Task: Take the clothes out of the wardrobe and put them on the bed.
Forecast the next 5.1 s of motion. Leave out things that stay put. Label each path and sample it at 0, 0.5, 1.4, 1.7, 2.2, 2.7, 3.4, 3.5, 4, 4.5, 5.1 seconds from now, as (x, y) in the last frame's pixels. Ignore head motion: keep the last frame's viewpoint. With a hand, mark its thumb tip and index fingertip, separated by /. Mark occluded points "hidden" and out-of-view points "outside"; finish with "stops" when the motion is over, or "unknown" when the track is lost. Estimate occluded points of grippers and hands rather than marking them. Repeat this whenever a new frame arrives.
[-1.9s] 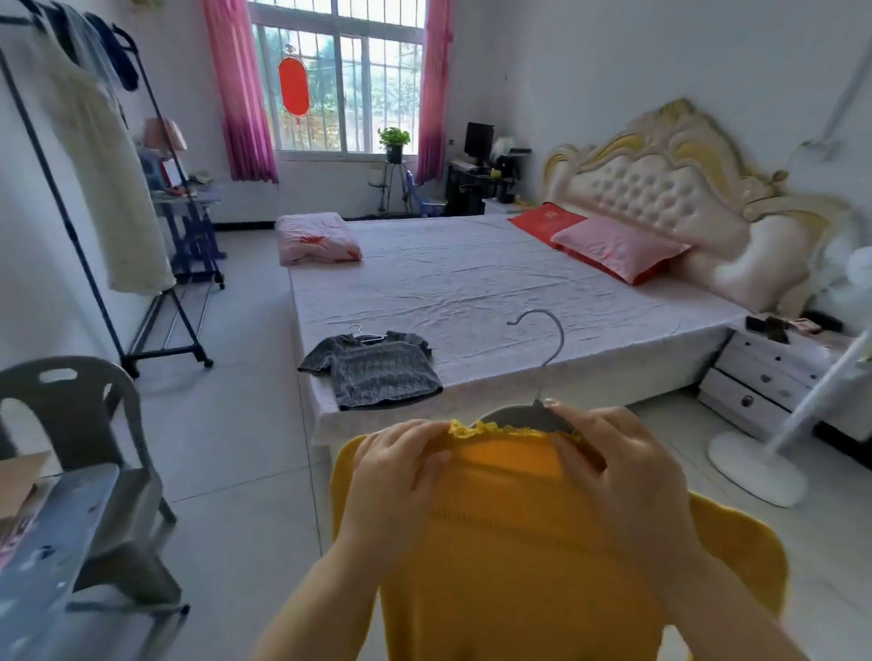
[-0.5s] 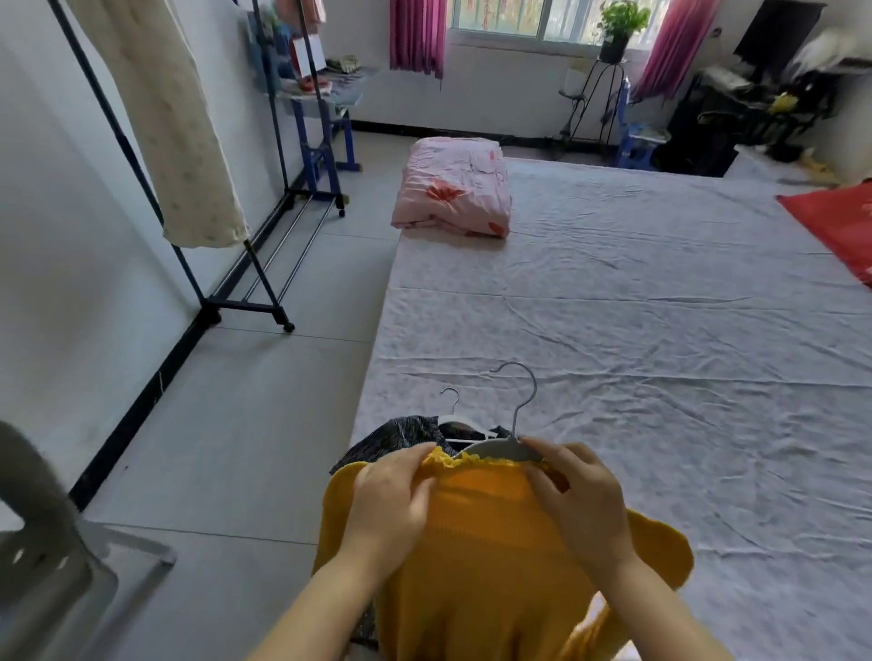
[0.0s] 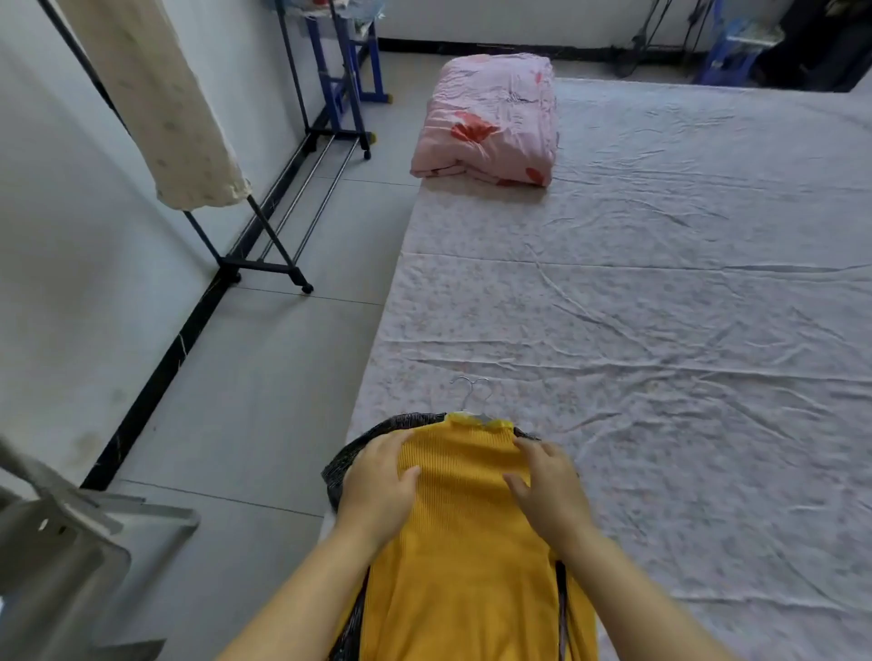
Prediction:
yellow sweater on a hanger: (461, 566) (480, 564) hidden hidden hidden hidden hidden hidden hidden hidden hidden
left hand: (419, 457)/(411, 420) (515, 481)/(533, 443) unknown
right hand: (504, 465)/(515, 429) (605, 559)/(624, 522) unknown

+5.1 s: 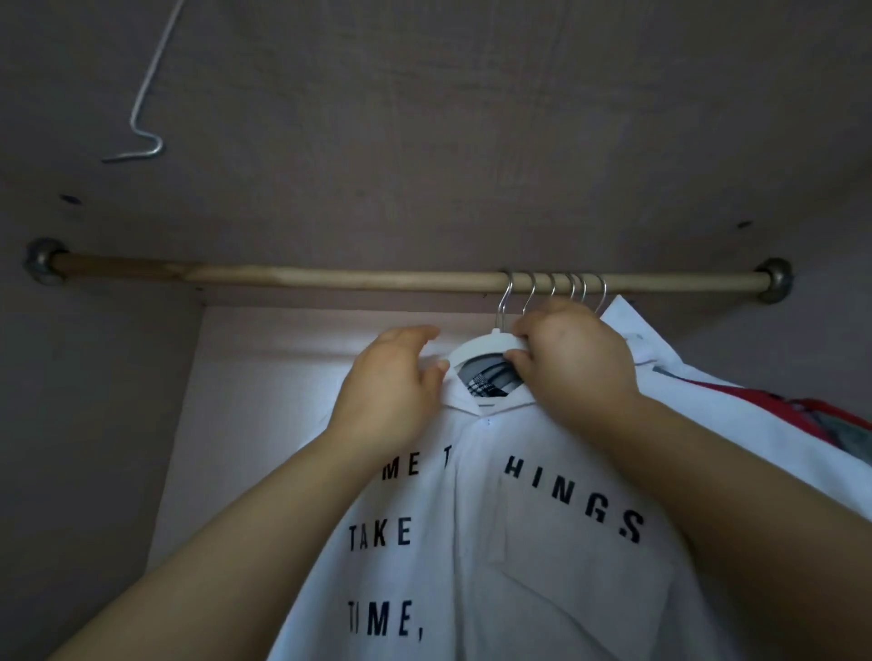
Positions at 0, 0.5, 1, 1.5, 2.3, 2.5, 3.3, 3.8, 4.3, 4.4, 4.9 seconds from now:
white lettered shirt on a hanger: (484, 552) (503, 538) (506, 518) (480, 547) outside hidden hidden hidden hidden hidden hidden
red short-sleeved top on a hanger: (763, 403) (741, 385) (502, 347) (768, 419) stops
left hand: (439, 349)/(437, 310) (470, 351)/(476, 357) (462, 348)/(462, 342) (446, 346)/(447, 338) (32, 655)/(46, 596) unknown
right hand: (508, 337)/(522, 337) (499, 325)/(517, 330) (517, 288)/(524, 296) (465, 358)/(477, 349) (153, 595)/(148, 540) outside unknown

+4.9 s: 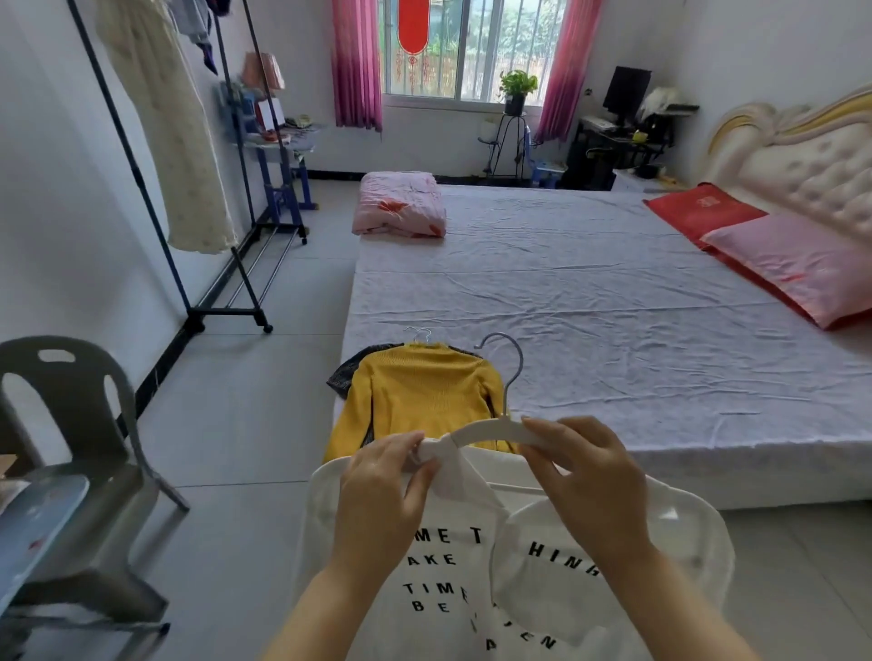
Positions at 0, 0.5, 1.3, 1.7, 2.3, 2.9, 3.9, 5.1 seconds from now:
white lettered shirt on a hanger: (490, 572) (455, 443) (432, 424) (433, 415) (441, 399) stops
left hand: (437, 458)/(425, 436) (414, 313)/(410, 304) (406, 288)/(400, 282) (417, 274)/(417, 270) (512, 320)/(529, 319) outside unknown
right hand: (523, 445)/(524, 418) (467, 310)/(469, 289) (445, 297)/(440, 291) (458, 295)/(456, 293) (538, 375)/(553, 376) unknown

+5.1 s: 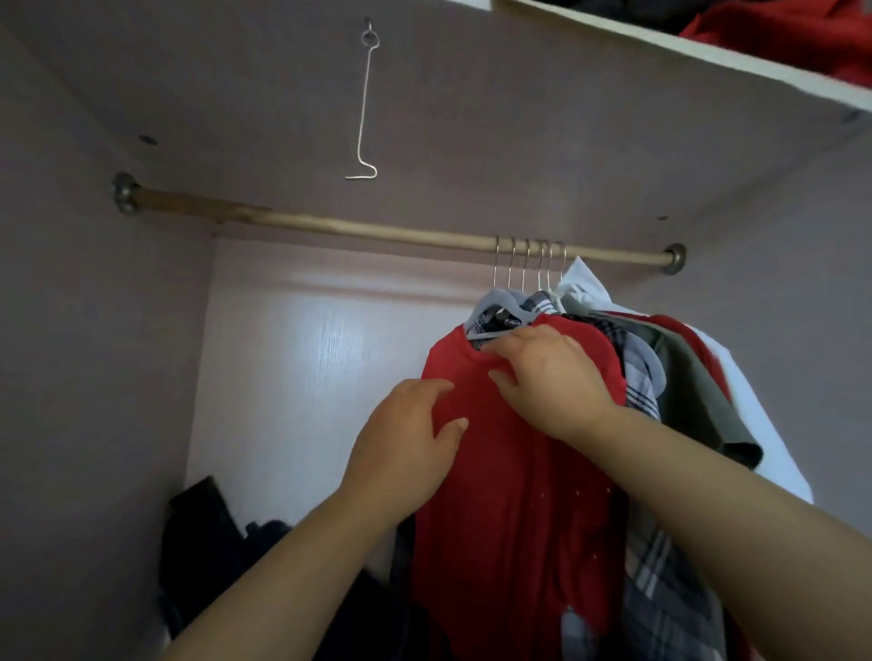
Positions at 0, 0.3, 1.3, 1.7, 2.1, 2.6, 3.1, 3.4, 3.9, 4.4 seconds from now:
red short-sleeved top on a hanger: (511, 497) (513, 460) (492, 425) (383, 572) outside hidden hidden hidden hidden hidden
left hand: (467, 403)/(455, 360) (457, 372)/(449, 334) (437, 337)/(412, 292) (306, 497)/(253, 451) outside unknown
right hand: (490, 364)/(478, 334) (482, 304)/(476, 270) (480, 275)/(485, 255) (368, 402)/(361, 380) outside unknown

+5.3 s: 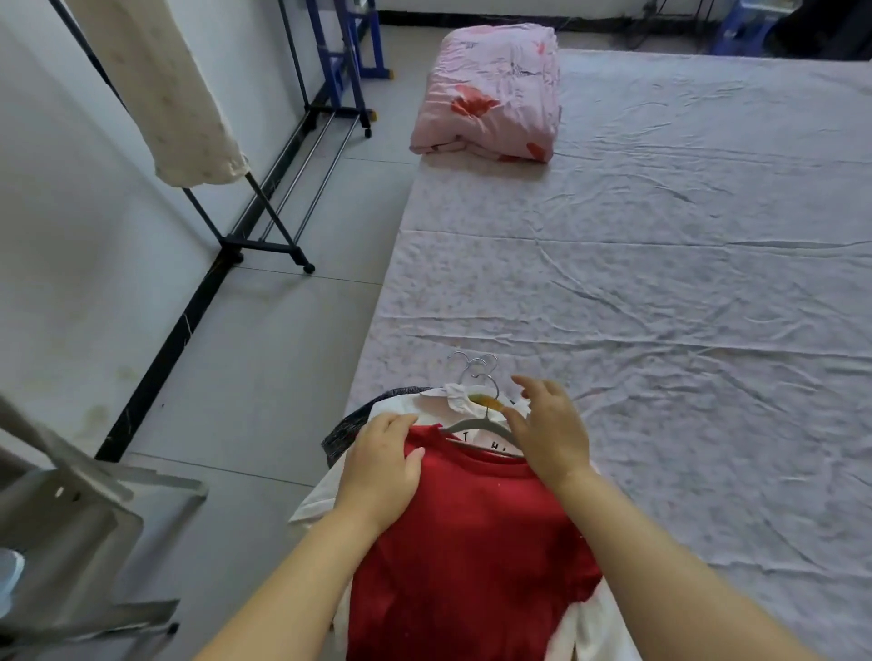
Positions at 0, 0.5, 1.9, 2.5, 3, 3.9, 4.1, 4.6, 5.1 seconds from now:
left hand: (418, 445)/(413, 413) (449, 426)/(455, 394) unknown
right hand: (503, 404)/(512, 375) (523, 470)/(533, 446) unknown

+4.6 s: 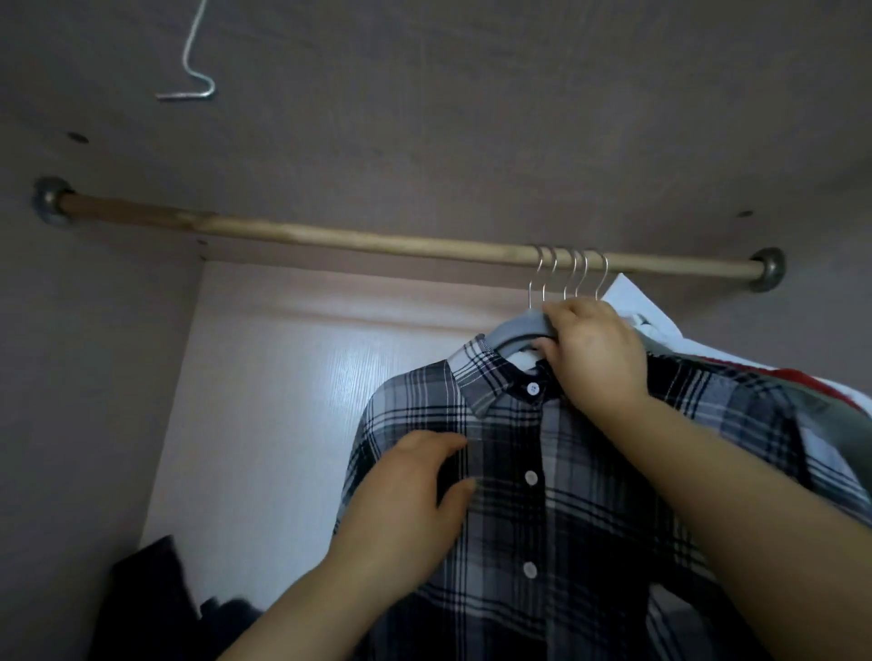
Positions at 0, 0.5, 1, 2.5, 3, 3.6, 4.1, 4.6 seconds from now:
black and white plaid shirt on a hanger: (545, 518) (482, 515) outside hidden hidden hidden hidden hidden
left hand: (478, 463)/(477, 410) (391, 386)/(365, 333) outside unknown
right hand: (541, 334)/(554, 316) (467, 301)/(472, 272) outside unknown

